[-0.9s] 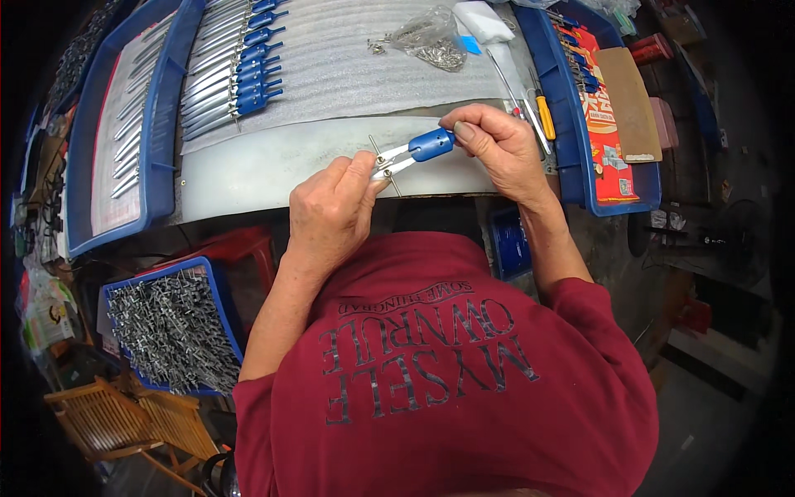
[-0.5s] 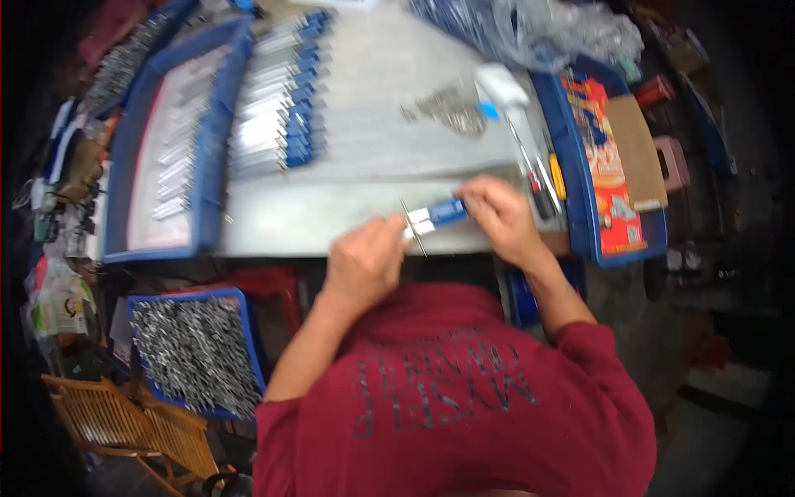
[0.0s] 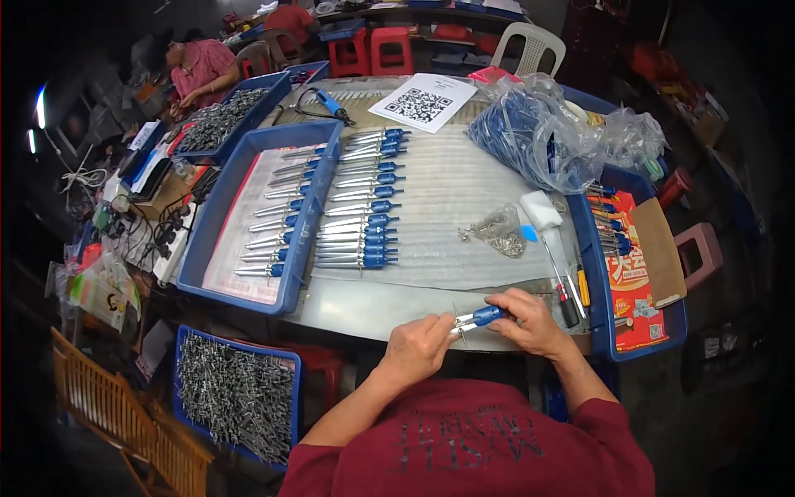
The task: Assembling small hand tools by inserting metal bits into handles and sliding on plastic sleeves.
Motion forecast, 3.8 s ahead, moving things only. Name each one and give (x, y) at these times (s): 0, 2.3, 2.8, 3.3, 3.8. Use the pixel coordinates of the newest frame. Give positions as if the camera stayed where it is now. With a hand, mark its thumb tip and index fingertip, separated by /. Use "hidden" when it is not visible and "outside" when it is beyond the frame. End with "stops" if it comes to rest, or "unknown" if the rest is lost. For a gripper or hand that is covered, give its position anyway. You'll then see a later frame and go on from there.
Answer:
blue plastic sleeve: (487, 316) (484, 331) stops
right hand: (492, 326)/(492, 304) (489, 343)/(490, 321) stops

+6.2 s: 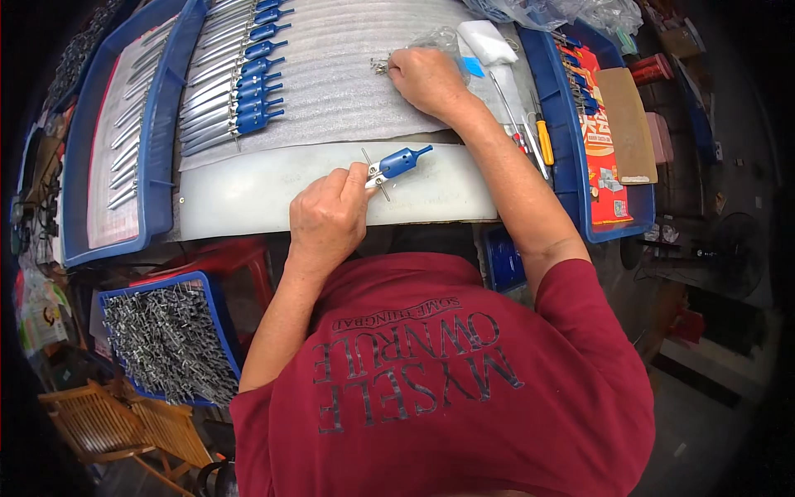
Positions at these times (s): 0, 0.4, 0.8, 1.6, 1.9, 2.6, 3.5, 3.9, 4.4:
right hand: (395, 70)/(397, 68) (400, 70)/(402, 68) (419, 121)/(424, 125) (419, 155)/(422, 151) (416, 152)/(419, 151) (414, 150)/(419, 151) (411, 152)/(415, 153) (408, 149)/(415, 148) (404, 150)/(416, 150)

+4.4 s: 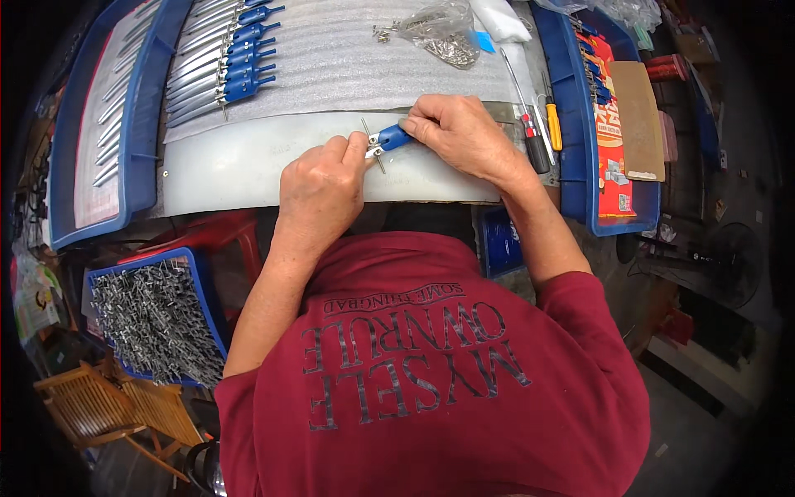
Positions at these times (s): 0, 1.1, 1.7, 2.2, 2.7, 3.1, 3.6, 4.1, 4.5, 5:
right hand: (404, 123)/(417, 123) (398, 39)/(398, 34) (395, 44)/(402, 41) (424, 110)/(431, 110) (417, 133)/(423, 129) stops

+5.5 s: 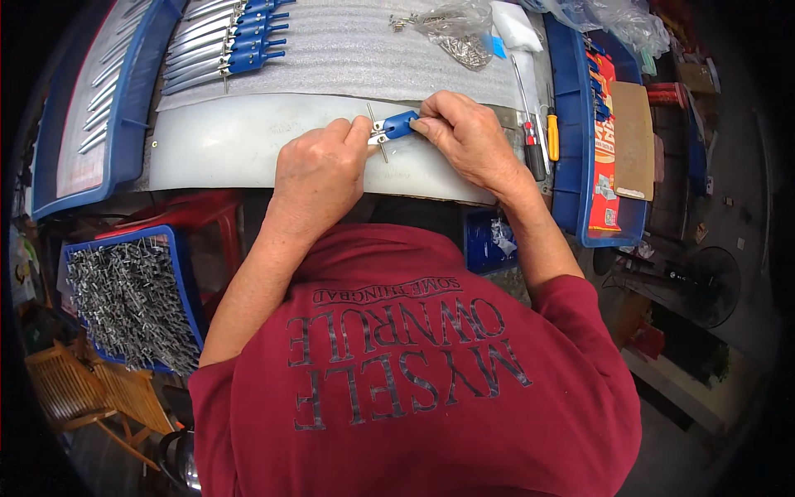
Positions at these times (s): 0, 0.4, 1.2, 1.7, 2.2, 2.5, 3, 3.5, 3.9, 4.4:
blue plastic sleeve: (401, 124) (401, 125) (415, 146) (418, 150) (416, 152) (420, 146) (417, 150) (414, 143) stops
metal drawing compass body: (376, 134) (377, 134) (389, 152) (391, 158) (389, 158) (389, 158) (390, 157) (387, 153) (385, 150) (387, 144)
left hand: (363, 146)/(358, 135) (368, 148)/(360, 136) (383, 169)/(377, 147) stops
right hand: (417, 123)/(429, 117) (420, 117)/(422, 102) (425, 135)/(417, 137) (428, 142)/(420, 139) (426, 141)/(419, 143) (432, 130)/(425, 133) (428, 147)/(422, 139) (434, 124)/(418, 135) (424, 128)/(418, 135) (426, 124)/(423, 127)

